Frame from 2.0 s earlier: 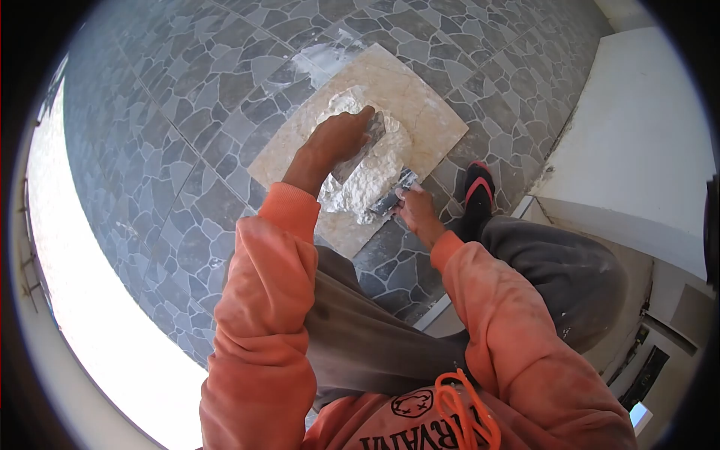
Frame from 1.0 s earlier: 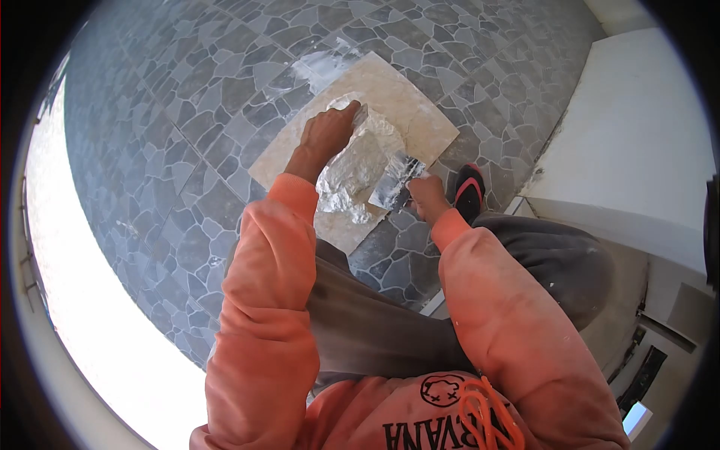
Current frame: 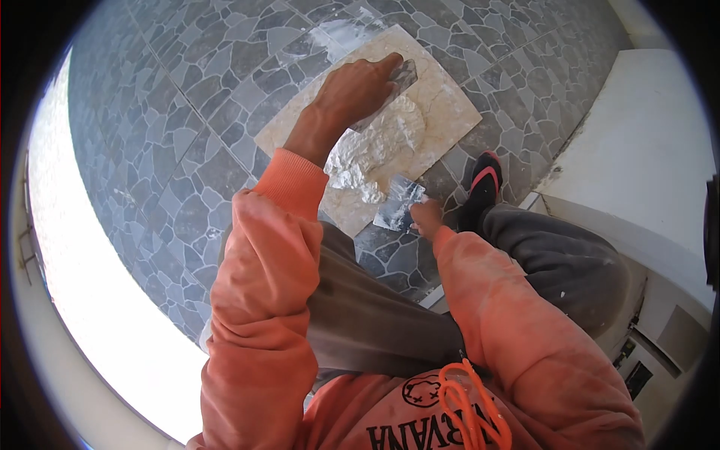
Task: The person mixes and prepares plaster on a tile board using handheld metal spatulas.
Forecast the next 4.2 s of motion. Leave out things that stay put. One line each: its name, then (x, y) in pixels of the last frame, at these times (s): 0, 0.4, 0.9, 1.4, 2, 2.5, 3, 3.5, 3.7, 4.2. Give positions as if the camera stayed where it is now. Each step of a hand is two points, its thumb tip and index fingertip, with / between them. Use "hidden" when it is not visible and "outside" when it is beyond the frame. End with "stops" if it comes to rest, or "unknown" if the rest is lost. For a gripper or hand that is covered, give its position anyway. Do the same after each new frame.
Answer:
wide grey metal scraper plate: (385, 92) (351, 114) (363, 128) (371, 92) (377, 85) (380, 100) (374, 113) (360, 91) (364, 95) (381, 107)
dark metal scraper blade: (399, 204) (367, 191) (374, 155) (420, 132) (425, 156) (396, 145) (392, 118) (446, 135) (421, 127) (397, 119)
left hand: (393, 85)/(393, 62) (360, 106)/(361, 84) (374, 121)/(378, 101) (370, 101)/(372, 78) (376, 83)/(374, 59) (385, 96)/(382, 74) (373, 106)/(365, 84) (363, 84)/(353, 63) (365, 86)/(353, 65) (385, 101)/(371, 84)
right hand: (409, 206)/(409, 196) (370, 193)/(373, 180) (381, 150)/(377, 140) (434, 135)/(429, 125) (436, 157)/(433, 148) (401, 141)/(399, 133) (402, 117)/(395, 109) (458, 133)/(452, 127) (433, 124)/(427, 116) (401, 113)/(393, 106)

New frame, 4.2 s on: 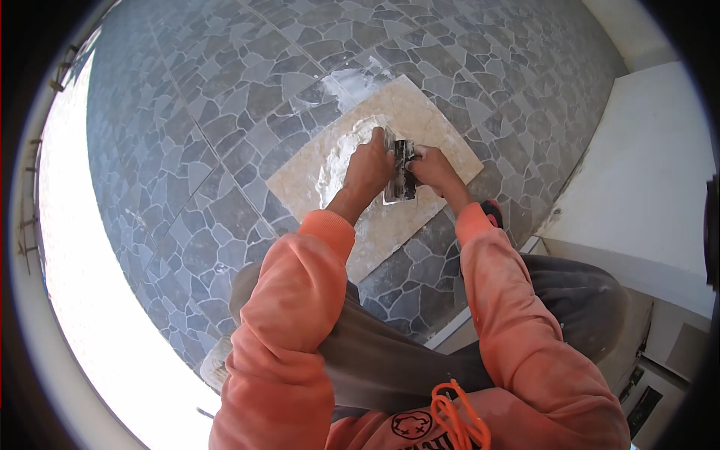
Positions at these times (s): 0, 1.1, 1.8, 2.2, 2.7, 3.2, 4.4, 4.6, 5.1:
wide grey metal scraper plate: (388, 160) (305, 165) (302, 197) (289, 231) (287, 248) (279, 227) (273, 266) (273, 256) (258, 273)
dark metal scraper blade: (403, 171) (371, 117) (372, 154) (357, 106) (333, 149) (353, 161) (331, 197) (352, 184) (299, 194)
left hand: (391, 154)/(379, 137) (284, 165)/(274, 160) (283, 203)/(266, 202) (269, 241)/(260, 235) (269, 258)/(262, 253) (258, 239)/(248, 235) (256, 283)/(249, 275) (253, 273)/(243, 267) (241, 296)/(231, 289)
right hand: (407, 165)/(399, 158) (375, 101)/(366, 105) (393, 140)/(383, 143) (359, 91)/(346, 93) (337, 138)/(329, 143) (361, 139)/(347, 145) (342, 171)/(336, 181) (376, 162)/(368, 173) (301, 175)/(288, 185)

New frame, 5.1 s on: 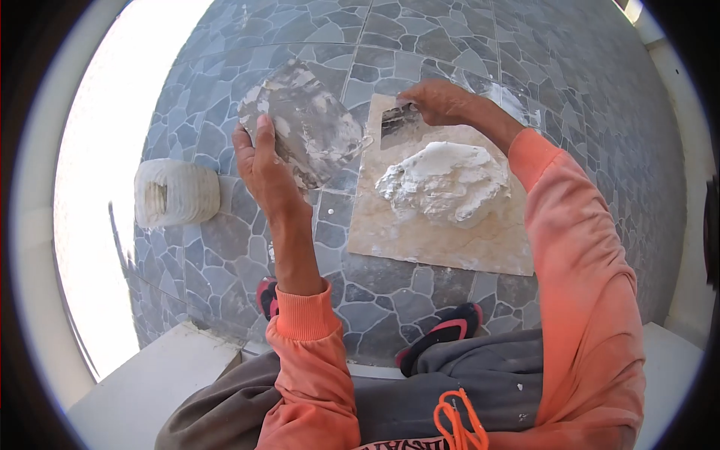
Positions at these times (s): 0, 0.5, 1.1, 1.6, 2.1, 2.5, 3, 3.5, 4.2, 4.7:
wide grey metal scraper plate: (303, 124) (278, 142) (294, 136) (335, 148) (462, 162) (489, 172) (500, 183) (488, 189) (468, 154) (461, 186)
dark metal scraper blade: (402, 124) (358, 184) (421, 178) (480, 175) (496, 173) (504, 181) (559, 151) (542, 182) (507, 167) (506, 183)
left hand: (263, 118)/(258, 111) (240, 139)/(240, 130) (252, 132)/(252, 120) (297, 135)/(293, 125) (460, 163)/(445, 142) (488, 165)/(477, 147) (481, 192)/(489, 184) (466, 195)/(479, 189) (453, 162)/(454, 154) (455, 167)/(443, 154)
right hand: (423, 111)/(401, 107) (363, 165)/(355, 169) (424, 189)/(423, 190) (504, 176)/(484, 172) (514, 167)/(512, 171) (514, 178)/(514, 184) (595, 144)/(582, 140) (581, 183)/(568, 177) (535, 162)/(525, 160) (522, 173)/(513, 174)

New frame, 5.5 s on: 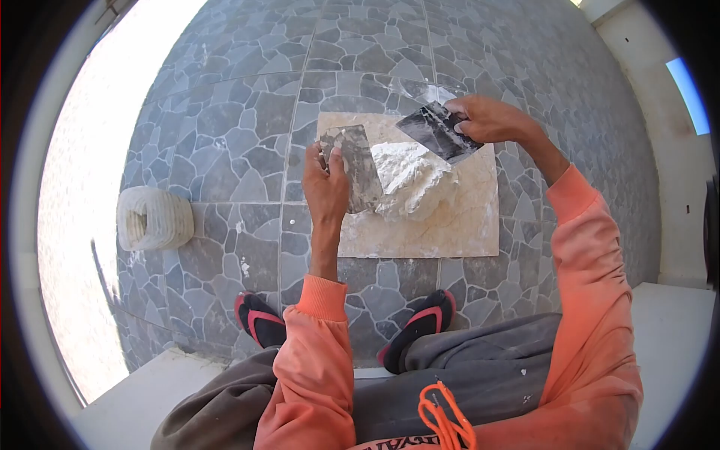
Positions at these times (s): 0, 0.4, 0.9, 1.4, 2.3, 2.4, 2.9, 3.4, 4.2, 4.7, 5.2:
wide grey metal scraper plate: (351, 169) (309, 135) (249, 157) (245, 158) (262, 148) (256, 148) (237, 160) (243, 155) (306, 163) (384, 161) (431, 146)
dark metal scraper blade: (439, 132) (369, 118) (326, 151) (346, 191) (349, 138) (335, 129) (331, 154) (351, 209) (409, 180) (446, 151) (446, 155)
left hand: (336, 151)/(328, 145) (277, 119)/(274, 113) (215, 153)/(219, 147) (210, 152)/(215, 148) (217, 140)/(222, 131) (215, 142)/(221, 134) (200, 156)/(205, 153) (205, 152)/(210, 146) (273, 152)/(274, 149) (376, 143)/(359, 135) (429, 145)/(416, 128)
right hand: (464, 124)/(447, 119) (385, 106)/(369, 102) (322, 139)/(313, 143) (351, 171)/(347, 174) (365, 124)/(340, 129) (351, 116)/(331, 118) (322, 144)/(313, 146) (353, 237)/(358, 235) (429, 185)/(422, 187) (467, 146)/(464, 136) (455, 153)/(458, 156)

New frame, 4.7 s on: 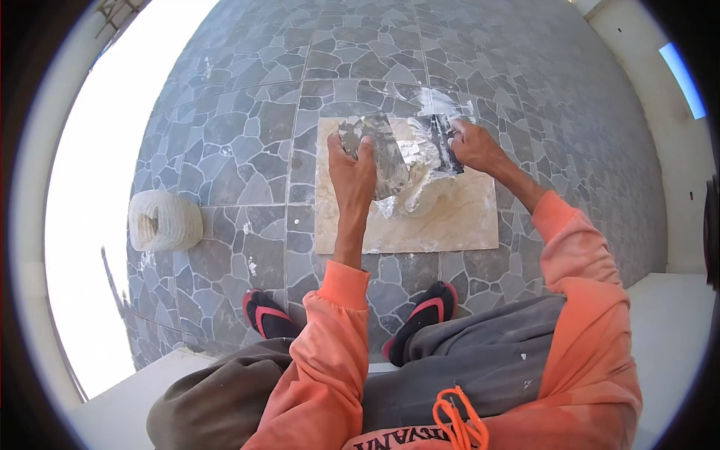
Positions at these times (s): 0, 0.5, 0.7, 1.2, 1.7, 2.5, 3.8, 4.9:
wide grey metal scraper plate: (376, 155) (418, 139) (418, 146) (411, 144) (407, 157) (409, 149) (356, 139) (386, 126)
dark metal scraper blade: (436, 145) (435, 148) (437, 153) (475, 123) (454, 139) (433, 142) (447, 103) (432, 108)
left hand: (367, 139)/(352, 134) (417, 138)/(404, 124) (413, 140)/(401, 126) (398, 146)/(395, 139) (389, 164)/(393, 158) (387, 156)/(389, 149) (321, 126)/(320, 129) (351, 111)/(358, 106)
right hand: (456, 139)/(453, 130) (442, 145)/(446, 148) (449, 153)/(449, 152) (503, 118)/(493, 113) (491, 138)/(477, 130) (459, 143)/(446, 136) (473, 116)/(462, 98) (457, 134)/(434, 105)

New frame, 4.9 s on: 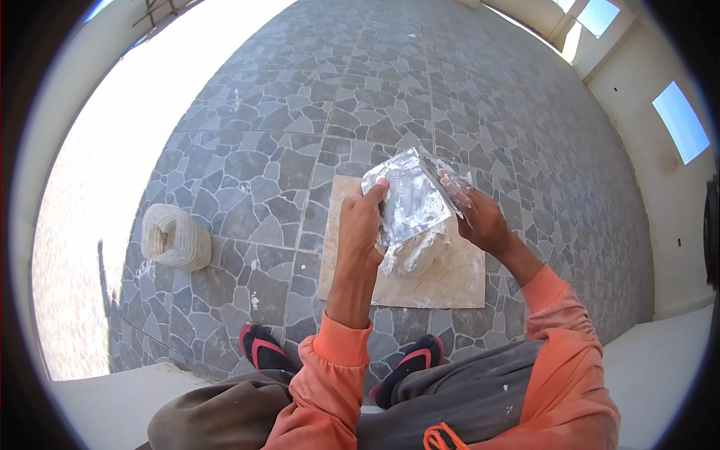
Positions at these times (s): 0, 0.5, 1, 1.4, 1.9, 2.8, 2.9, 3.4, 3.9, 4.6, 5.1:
wide grey metal scraper plate: (407, 196) (377, 192) (383, 186) (399, 194) (396, 202) (399, 200) (396, 199) (381, 193) (380, 182) (402, 217) (414, 232)
dark metal scraper blade: (443, 186) (456, 160) (447, 166) (408, 168) (431, 184) (421, 181) (430, 179) (455, 143) (413, 212) (452, 161) (438, 189)
left hand: (383, 180)/(387, 176) (351, 177)/(353, 175) (356, 171)/(360, 168) (376, 175)/(381, 170) (372, 183)/(372, 178) (376, 181)/(379, 176) (370, 181)/(375, 178) (355, 182)/(362, 180) (362, 179)/(379, 179) (390, 198)/(400, 194) (404, 205)/(413, 199)
right hand: (460, 207)/(447, 184) (477, 175)/(471, 163) (470, 181)/(464, 159) (453, 208)/(427, 174) (457, 213)/(430, 186) (451, 206)/(427, 179) (456, 201)/(432, 178) (468, 178)/(463, 161) (449, 229)/(416, 217) (472, 146)/(452, 148) (447, 172)/(439, 182)

